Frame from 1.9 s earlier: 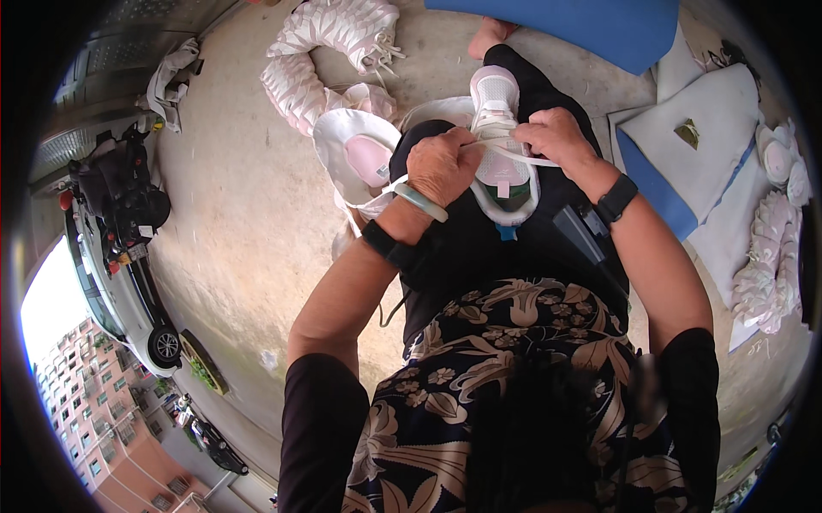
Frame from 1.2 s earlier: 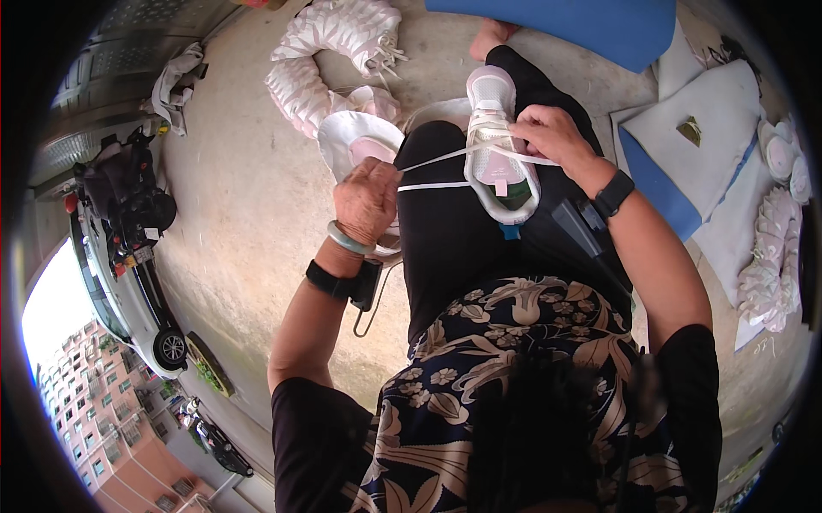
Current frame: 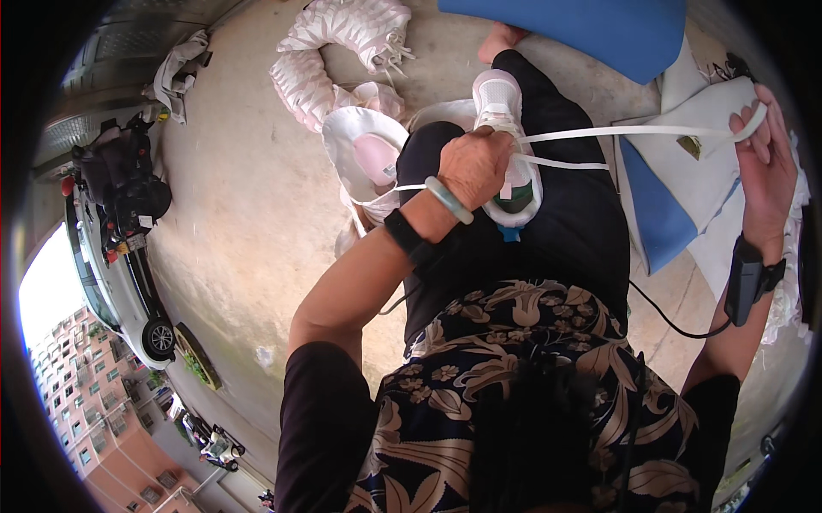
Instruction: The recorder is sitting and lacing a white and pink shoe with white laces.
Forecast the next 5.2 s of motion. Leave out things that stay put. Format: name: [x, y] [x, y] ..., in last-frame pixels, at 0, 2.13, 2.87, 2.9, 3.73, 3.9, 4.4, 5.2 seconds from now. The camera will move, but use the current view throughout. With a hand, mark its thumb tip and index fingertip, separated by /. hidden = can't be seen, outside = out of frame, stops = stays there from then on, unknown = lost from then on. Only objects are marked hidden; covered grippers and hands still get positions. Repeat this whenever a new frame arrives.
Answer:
white shoelace: [516, 140] [491, 143] [506, 133] [505, 133] [503, 129] [503, 128] [505, 130] [503, 140]
left hand: [508, 152]/[509, 146] [208, 161]/[212, 152] [489, 163]/[490, 157] [487, 163]/[488, 156] [490, 155]/[498, 148] [488, 153]/[494, 146] [492, 152]/[496, 147] [471, 165]/[469, 156]
right hand: [769, 114]/[751, 84] [761, 168]/[757, 154] [542, 145]/[531, 137] [542, 147]/[530, 140] [523, 158]/[524, 148] [523, 157]/[524, 148] [515, 148]/[519, 145] [607, 162]/[606, 154]

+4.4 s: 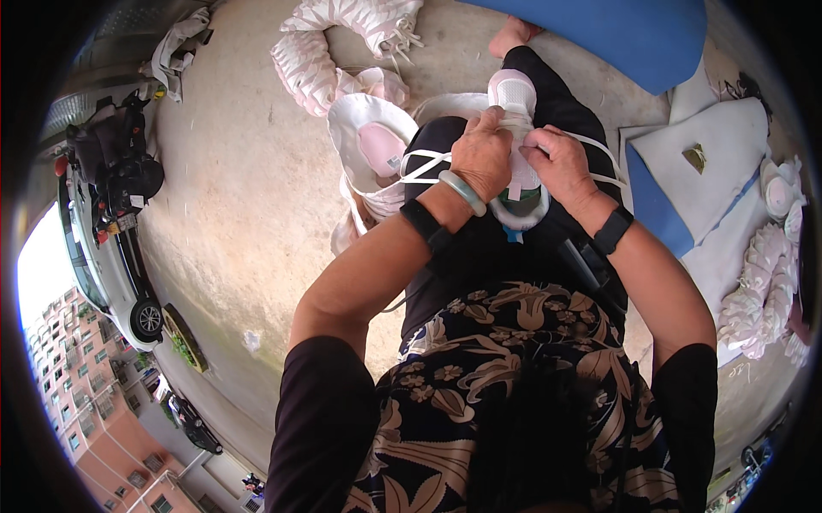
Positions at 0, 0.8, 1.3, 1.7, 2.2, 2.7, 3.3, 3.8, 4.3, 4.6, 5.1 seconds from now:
left hand: [500, 151]/[505, 146] [480, 164]/[479, 155] [502, 180]/[504, 168] [487, 189]/[476, 189] [478, 188]/[464, 191] [487, 196]/[500, 181] [468, 168]/[470, 161] [496, 160]/[504, 146] [490, 159]/[500, 148] [487, 158]/[500, 147] [482, 159]/[500, 146]
right hand: [525, 149]/[529, 146] [616, 171]/[617, 163] [563, 154]/[564, 156] [561, 143]/[566, 146] [563, 146]/[566, 149] [588, 172]/[592, 174] [660, 207]/[660, 199] [590, 151]/[583, 138] [534, 164]/[536, 159] [540, 156]/[541, 150] [538, 159]/[537, 150]

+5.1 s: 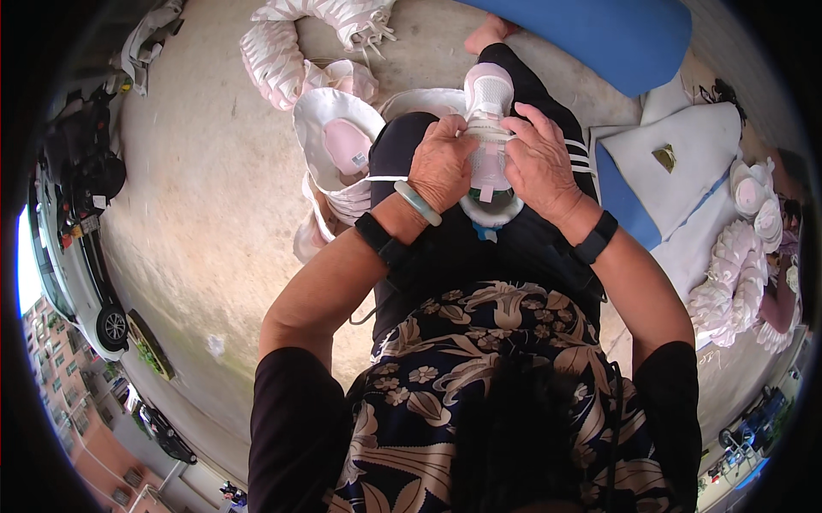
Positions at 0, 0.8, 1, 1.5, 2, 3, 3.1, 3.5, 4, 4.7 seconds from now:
left hand: [457, 157]/[476, 144] [455, 155]/[476, 140] [455, 154]/[474, 139] [466, 149]/[477, 137] [449, 132]/[448, 127] [442, 146]/[443, 134] [441, 146]/[441, 140] [406, 136]/[404, 128] [490, 148]/[495, 131] [477, 116]/[469, 124]
right hand: [514, 158]/[514, 150] [495, 154]/[502, 146] [504, 154]/[509, 143] [495, 142]/[499, 141] [509, 155]/[508, 147] [559, 155]/[558, 149] [556, 151]/[556, 146] [552, 131]/[549, 126] [545, 117]/[540, 106] [502, 153]/[502, 143]

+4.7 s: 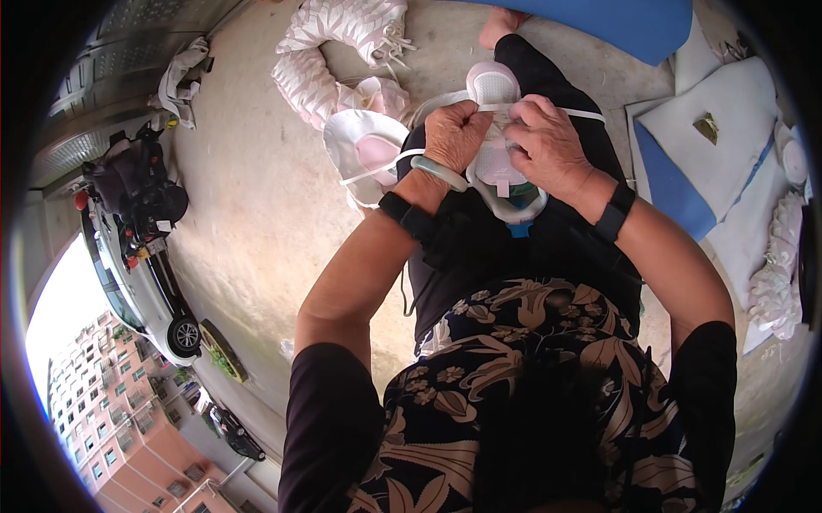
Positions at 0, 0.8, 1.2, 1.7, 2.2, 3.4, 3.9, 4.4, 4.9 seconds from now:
white shoelace: [498, 115] [511, 129] [518, 120] [502, 116] [507, 120] [495, 133] stops
left hand: [487, 116]/[482, 125] [501, 144]/[505, 127] [509, 132]/[510, 125] [497, 121]/[498, 119] [495, 123]/[496, 119] [382, 155]/[383, 155] [396, 194]/[397, 199] [383, 177]/[384, 167] [295, 200]/[293, 205]
right hand: [517, 149]/[515, 139] [524, 130]/[524, 121] [524, 110]/[526, 108] [520, 137]/[516, 135] [521, 153]/[528, 155] [535, 163]/[541, 152] [541, 158]/[545, 155] [587, 143]/[588, 144] [724, 167]/[718, 156]

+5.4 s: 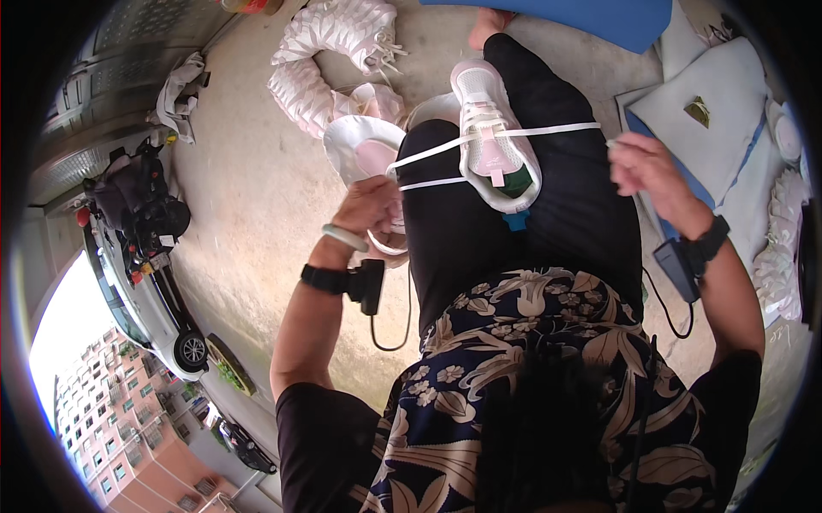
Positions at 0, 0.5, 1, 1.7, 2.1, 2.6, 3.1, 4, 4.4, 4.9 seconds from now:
left hand: [399, 186]/[399, 197] [456, 126]/[459, 141] [439, 126]/[444, 139] [453, 136]/[455, 137] [459, 133]/[462, 144] [474, 133]/[467, 139] [466, 126]/[465, 133] [440, 132]/[441, 138] [441, 130]/[437, 128] [501, 137]/[506, 137]
right hand: [615, 148]/[615, 159] [520, 117]/[516, 121] [522, 124]/[519, 128] [519, 132]/[527, 132] [497, 154]/[493, 148] [486, 142]/[484, 146] [483, 136]/[485, 136] [676, 226]/[679, 228] [628, 185]/[640, 179] [519, 150]/[531, 136]

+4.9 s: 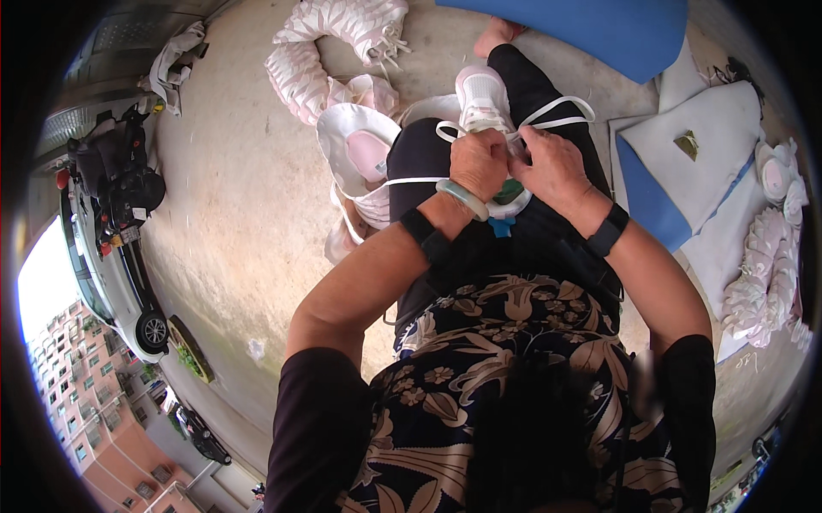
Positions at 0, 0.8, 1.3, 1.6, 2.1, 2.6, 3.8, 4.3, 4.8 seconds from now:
white shoelace: [489, 126] [486, 122] [486, 142] [489, 141] [486, 139] [489, 140] [488, 144] [485, 143] [492, 132]
left hand: [498, 143]/[502, 144] [504, 139]/[502, 139] [324, 212]/[321, 214] [381, 195]/[378, 187] [445, 146]/[436, 123] [440, 139]/[443, 130] [407, 163]/[407, 165] [497, 181]/[497, 179] [519, 161]/[514, 162]
right hand: [514, 159]/[528, 146] [524, 155]/[523, 145] [524, 160]/[520, 148] [529, 153]/[530, 145] [521, 120]/[528, 136] [535, 166]/[541, 155] [648, 188]/[647, 180] [643, 151]/[642, 162] [545, 147]/[546, 157]

